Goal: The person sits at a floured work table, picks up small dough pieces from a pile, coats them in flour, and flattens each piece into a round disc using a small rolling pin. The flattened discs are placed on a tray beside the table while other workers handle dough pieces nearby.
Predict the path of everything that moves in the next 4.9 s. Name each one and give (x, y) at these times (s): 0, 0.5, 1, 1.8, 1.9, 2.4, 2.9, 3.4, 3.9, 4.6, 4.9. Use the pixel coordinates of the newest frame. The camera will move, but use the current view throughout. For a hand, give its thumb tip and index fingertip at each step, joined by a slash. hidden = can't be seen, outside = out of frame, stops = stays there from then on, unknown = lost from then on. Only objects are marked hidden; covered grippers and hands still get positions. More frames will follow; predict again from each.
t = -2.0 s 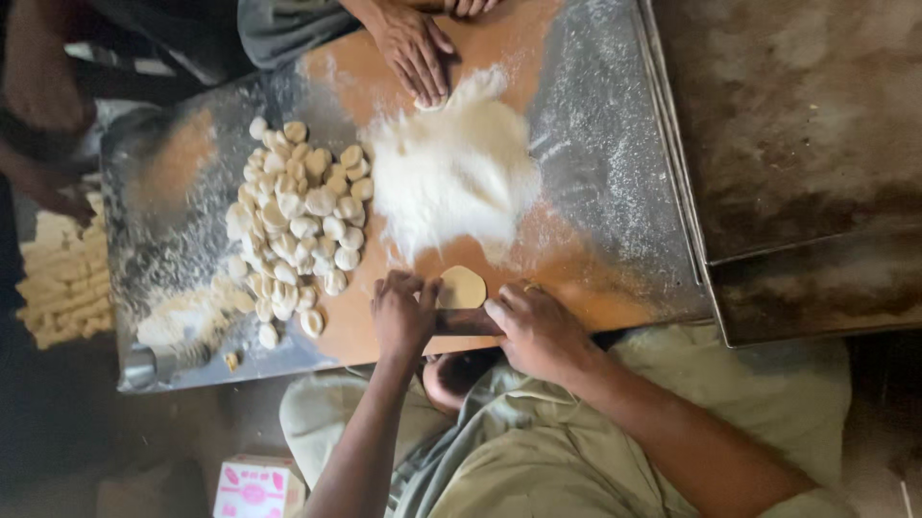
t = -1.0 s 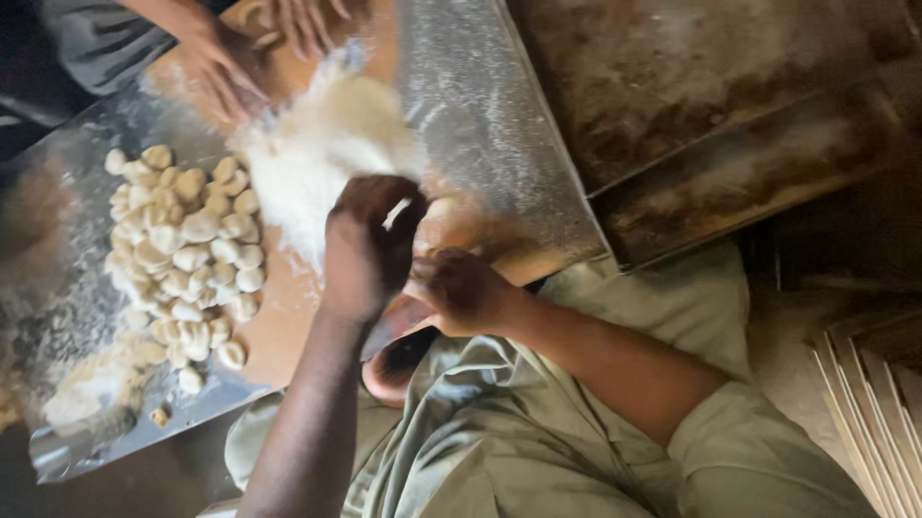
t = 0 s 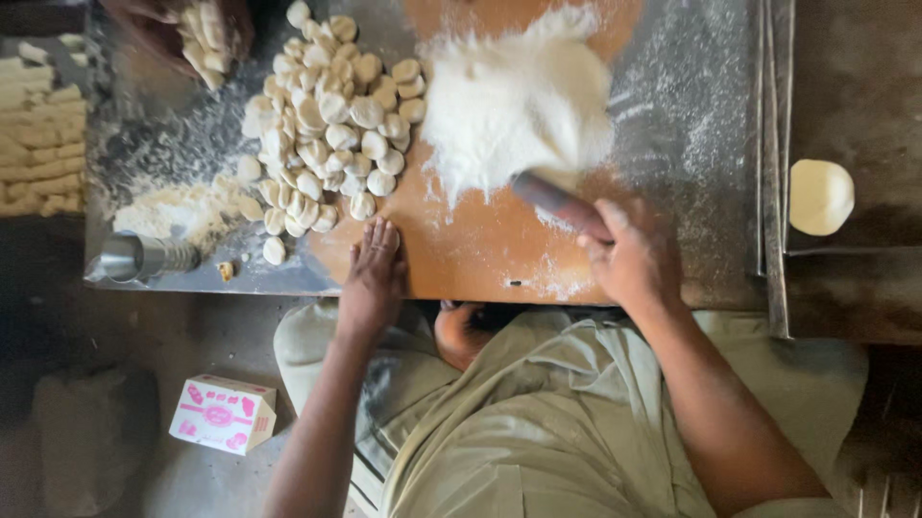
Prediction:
small dark wooden rolling pin: (566, 207) (521, 295) (542, 298) (541, 275) (540, 284) (536, 223) (521, 270) (519, 298) (521, 284) (524, 265) (526, 262)
round pale dough piece: (380, 229) (451, 227) (522, 225) (529, 231) (529, 233) (519, 239) (524, 232) (507, 237) (911, 198) (903, 193) (903, 193)
left hand: (402, 262)/(390, 222) (537, 231)/(534, 185) (542, 276)/(531, 226) (521, 234)/(527, 206) (525, 222)/(525, 210) (516, 143)/(506, 143) (524, 202)/(520, 206) (528, 206)/(514, 196) (901, 235)/outside outside outside
right hand: (587, 241)/(602, 201) (552, 304)/(544, 269) (550, 316)/(550, 280) (560, 297)/(559, 259) (556, 307)/(558, 268) (546, 240)/(568, 225) (558, 294)/(550, 258) (568, 301)/(543, 273) (561, 298)/(542, 268) (550, 284)/(562, 249) (544, 281)/(563, 245)

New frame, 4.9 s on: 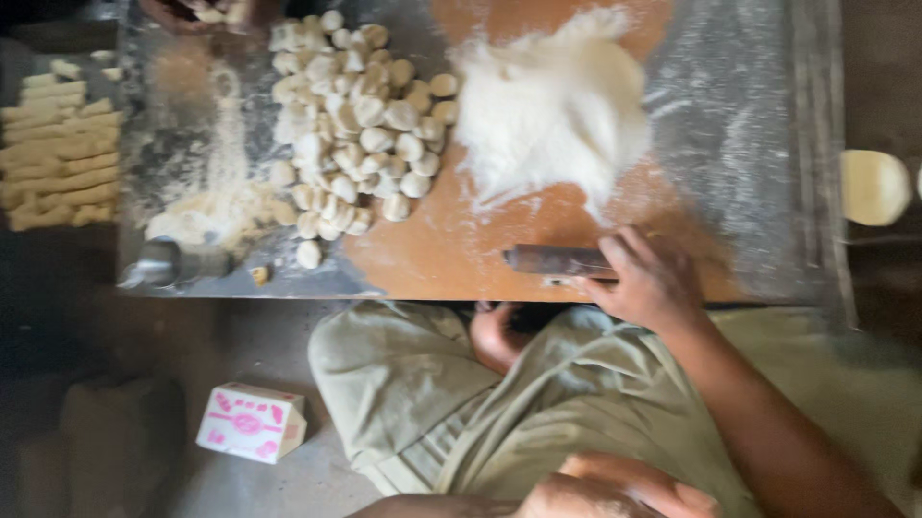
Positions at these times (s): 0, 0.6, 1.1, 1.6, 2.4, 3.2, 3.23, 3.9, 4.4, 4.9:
small dark wooden rolling pin: (565, 262) (582, 264) (578, 250) (556, 249) (553, 304) (566, 260) (567, 264) (557, 217) (550, 269) (568, 241)
round pale dough piece: (396, 207) (396, 207) (396, 207) (398, 209) (539, 196) (559, 225) (559, 226) (549, 231) (539, 228) outside
left hand: outside outside (434, 220)/(422, 198) (419, 214)/(414, 196) (547, 245)/(547, 209) (533, 209)/(534, 184) (539, 216)/(540, 193) (540, 120)/(528, 84) (527, 212)/(520, 204) outside
right hand: (583, 281)/(603, 244) (598, 285)/(617, 249) (603, 272)/(609, 230) (587, 273)/(596, 229) (592, 314)/(587, 281) (592, 283)/(597, 238) (595, 288)/(596, 241) (574, 231)/(597, 213) (594, 285)/(582, 251) (596, 291)/(583, 260)

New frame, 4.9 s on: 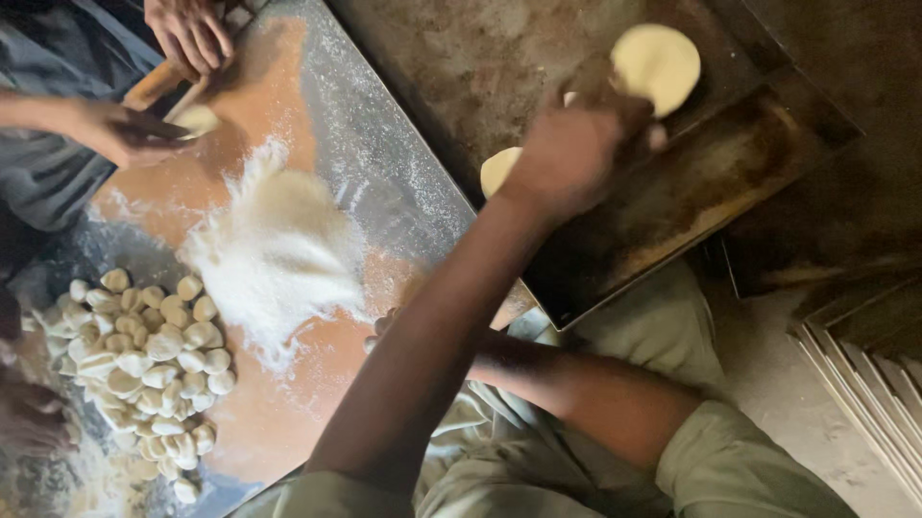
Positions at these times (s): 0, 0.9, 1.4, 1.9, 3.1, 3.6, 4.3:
small dark wooden rolling pin: (355, 346) (355, 286) (375, 405) (385, 398) (355, 372) (364, 382) hidden
round pale dough piece: (220, 383) (232, 376) (270, 356) (309, 335) (332, 359) (339, 357) (462, 114)
left hand: (631, 138)/(653, 84) (276, 378)/(236, 368) (281, 360)/(278, 347) (357, 360)/(324, 329) (312, 339)/(294, 331) (329, 367)/(317, 340) (467, 219)/(457, 184)
right hand: (412, 363)/(382, 347) (395, 307)/(377, 267) (415, 387)/(387, 369) (422, 381)/(391, 364) (377, 379)/(372, 350) (387, 391)/(370, 358) (409, 388)/(380, 368)

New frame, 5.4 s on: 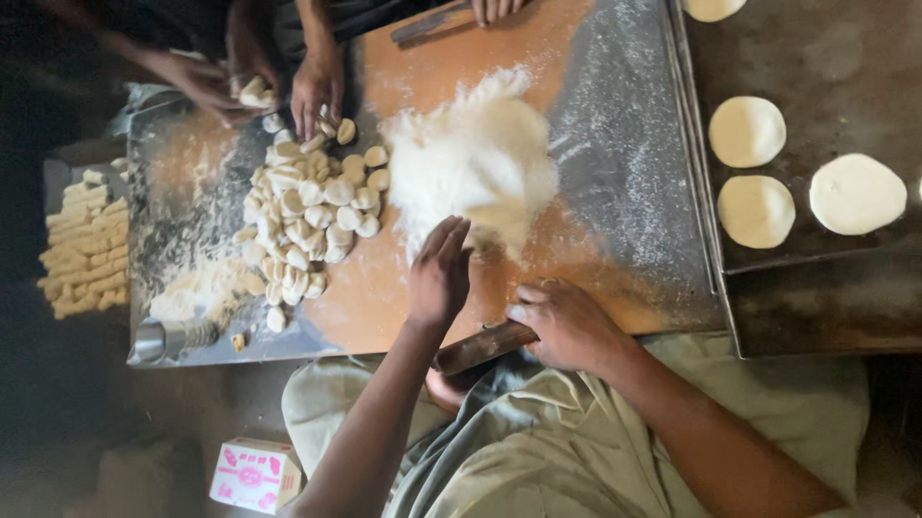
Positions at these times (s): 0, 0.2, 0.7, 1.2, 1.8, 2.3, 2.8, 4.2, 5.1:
small dark wooden rolling pin: (486, 345) (493, 357) (499, 311) (505, 311) (493, 277) (498, 322) hidden (488, 346) (501, 264)
round pale dough piece: hidden (475, 252) (494, 284) (494, 279) (482, 287) (491, 283) (831, 129) (824, 127) (824, 127)
left hand: (477, 259)/(475, 231) (493, 288)/(481, 246) (488, 283)/(461, 234) (475, 275)/(474, 242) (461, 212)/(455, 211) (477, 276)/(477, 261) (813, 209)/(846, 144) (473, 274)/(473, 247) (467, 197)/(433, 168)
right hand: (531, 347)/(518, 322) (534, 353)/(517, 324) (523, 323)/(522, 290) (526, 328)/(528, 295) (507, 300)/(526, 275) (528, 336)/(521, 306) (518, 338)/(506, 306) (533, 350)/(511, 319) (513, 283)/(530, 260)

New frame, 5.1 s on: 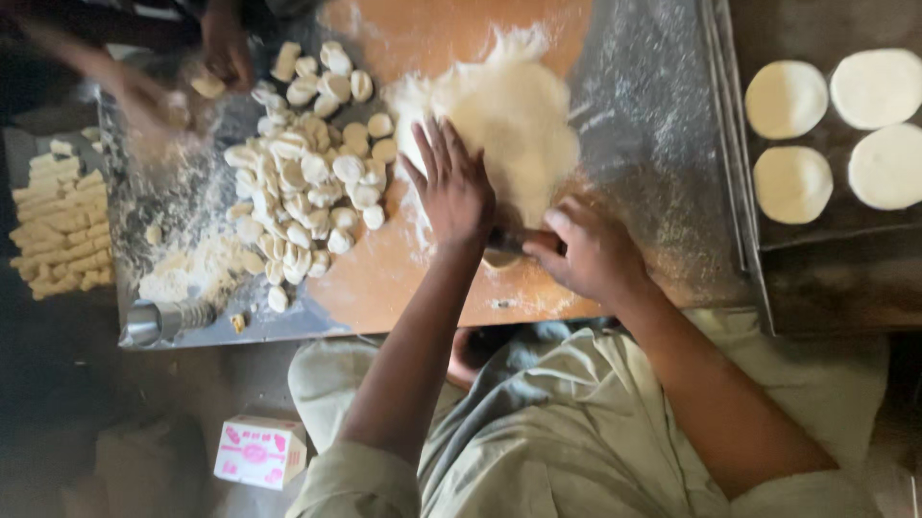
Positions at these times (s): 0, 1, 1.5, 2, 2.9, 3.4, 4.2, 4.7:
small dark wooden rolling pin: (516, 239) (508, 249) (493, 300) (502, 279) (518, 244) (502, 334) (515, 243) (514, 305)
round pale dough piece: (500, 255) (497, 258) (496, 260) outside stops
round pale dough piece: (373, 217) (373, 217) (373, 217) (373, 217) (398, 221) (436, 233) (503, 254) (507, 251)
left hand: (478, 167)/(441, 136) (476, 160)/(465, 137) (497, 234)/(498, 230) outside (412, 228)/(402, 215) (499, 267)/(487, 217) (477, 174)/(449, 139) (485, 243)/(487, 237)
right hand: (530, 259)/(548, 234) (519, 265)/(541, 237) (539, 312)/(523, 285) (534, 314)/(522, 285) (553, 270)/(556, 233) (551, 329)/(530, 303) (527, 254)/(545, 227) (554, 323)/(543, 292)

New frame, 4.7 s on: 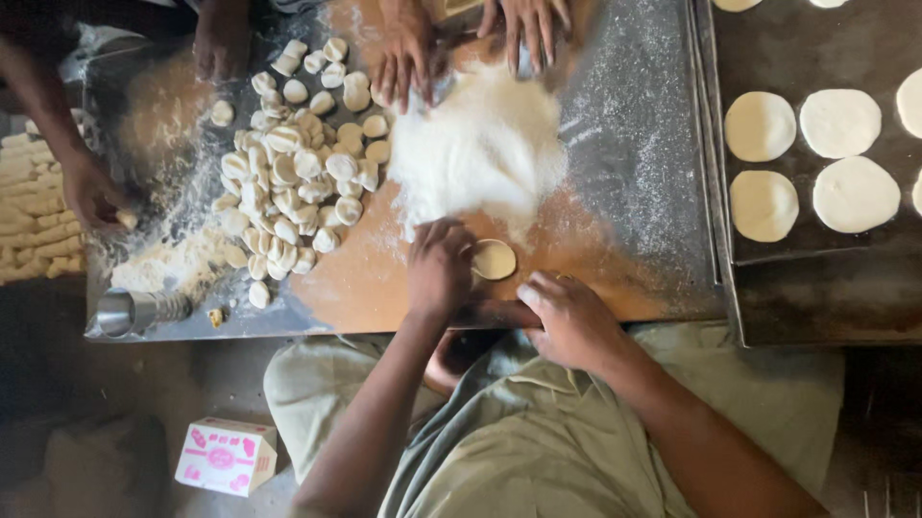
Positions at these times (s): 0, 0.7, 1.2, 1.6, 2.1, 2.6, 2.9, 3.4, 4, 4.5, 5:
small dark wooden rolling pin: (497, 312) (505, 278) (493, 316) (510, 276) (531, 228) (489, 326) (492, 335) (496, 290) (511, 308) (497, 261) (481, 307)
round pale dough piece: (493, 259) (499, 246) (698, 97) (747, 53) stops
round pale dough piece: hidden hidden hidden hidden (389, 249) (479, 215) (475, 228) (490, 266) (499, 270) (480, 277) (481, 271)
left hand: (471, 250)/(474, 244) (471, 239)/(469, 211) (649, 125)/(652, 118) (612, 196)/(601, 153) (417, 277)/(387, 244) (469, 226)/(469, 197) (496, 275)/(490, 229) (479, 258)/(451, 212) (483, 261)/(488, 242) (471, 192)/(465, 184) (477, 257)/(477, 243)
right hand: (535, 331)/(526, 300) (522, 300)/(530, 267) (523, 314)/(510, 290) (523, 328)/(516, 309) (557, 261)/(562, 225) (534, 329)/(518, 292) (533, 331)/(512, 298) (516, 308)/(523, 276) (528, 324)/(523, 285) (503, 287)/(524, 258) (521, 317)/(517, 293)

